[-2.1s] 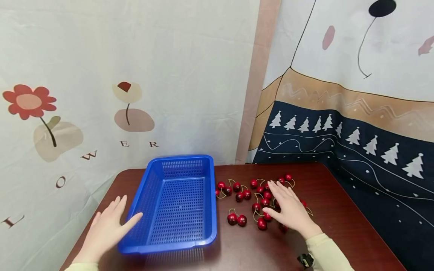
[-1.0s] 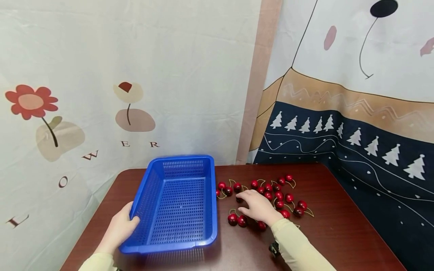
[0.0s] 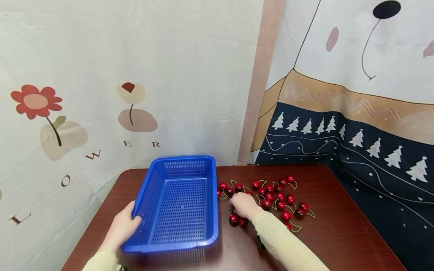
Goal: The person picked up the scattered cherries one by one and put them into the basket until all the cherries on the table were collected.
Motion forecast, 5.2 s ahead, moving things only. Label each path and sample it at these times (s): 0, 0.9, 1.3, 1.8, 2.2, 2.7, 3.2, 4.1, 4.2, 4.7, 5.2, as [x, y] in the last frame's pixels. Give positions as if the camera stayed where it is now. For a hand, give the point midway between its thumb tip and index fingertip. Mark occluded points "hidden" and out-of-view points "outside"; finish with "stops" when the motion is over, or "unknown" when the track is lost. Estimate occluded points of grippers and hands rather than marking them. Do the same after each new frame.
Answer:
pair of red cherries: [238, 221] [227, 194] [212, 180] [188, 188] [177, 198] [180, 210] [186, 219] [186, 232] stops
right hand: [228, 210] [224, 187] [208, 172] [181, 180] [168, 191] [170, 203] [178, 210] [173, 207] [176, 201] [201, 181] [216, 188]

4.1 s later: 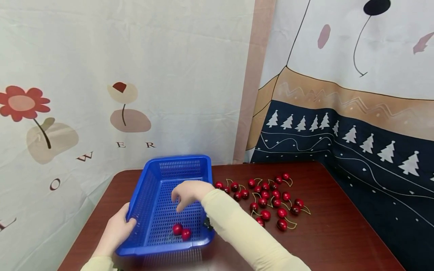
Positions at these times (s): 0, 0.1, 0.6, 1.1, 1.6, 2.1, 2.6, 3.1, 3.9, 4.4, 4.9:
pair of red cherries: [219, 187] [219, 187] [219, 187] [219, 187] [219, 187] [217, 190] [218, 190] [219, 175] [182, 172] [174, 185] [181, 197]
right hand: [168, 208] [171, 202] [196, 181] [212, 187] [215, 196] [214, 198] [215, 190] [216, 175] [179, 171] [170, 183] [174, 195]

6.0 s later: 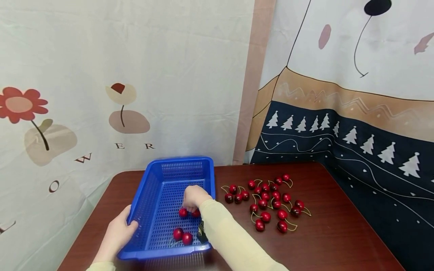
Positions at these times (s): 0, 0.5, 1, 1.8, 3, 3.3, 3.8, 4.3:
pair of red cherries: [189, 212] [192, 203] stops
pair of red cherries: [262, 221] [262, 221] [262, 221] [262, 221] [262, 221] [261, 223] [256, 205] [230, 185]
right hand: [179, 208] [174, 202] [183, 186] [222, 194] [246, 216] [248, 215] [243, 196] [218, 176]

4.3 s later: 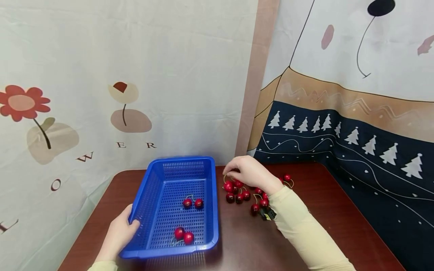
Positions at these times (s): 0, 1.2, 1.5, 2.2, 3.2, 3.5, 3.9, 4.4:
pair of red cherries: [233, 184] [188, 191] [183, 196] [184, 208] [189, 216] stops
right hand: [219, 175] [174, 182] [171, 187] [172, 199] [178, 207] [175, 205] [174, 196] [197, 181]

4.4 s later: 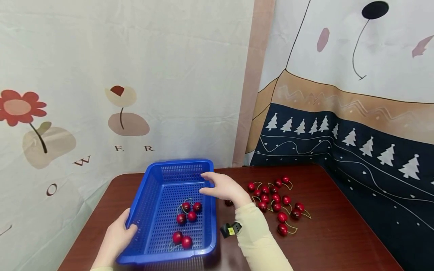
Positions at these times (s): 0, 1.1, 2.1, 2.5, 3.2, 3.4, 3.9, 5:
pair of red cherries: [261, 207] [261, 207] [255, 210] [257, 211] [242, 192] [234, 189] [208, 187] [170, 200]
right hand: [195, 183] [241, 193] [246, 200] [249, 201] [238, 187] [230, 183] [206, 181] [168, 193]

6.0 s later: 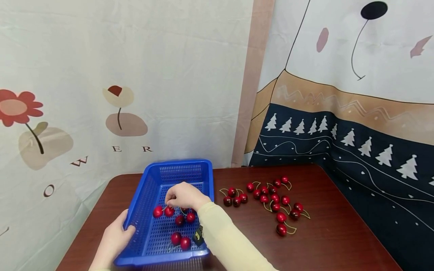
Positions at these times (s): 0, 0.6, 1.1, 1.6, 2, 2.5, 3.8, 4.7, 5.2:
pair of red cherries: [163, 211] [169, 224] [174, 227] stops
right hand: [160, 205] [165, 217] [167, 220] [163, 215] [164, 207] [178, 198] [249, 209] [283, 223] [288, 228]

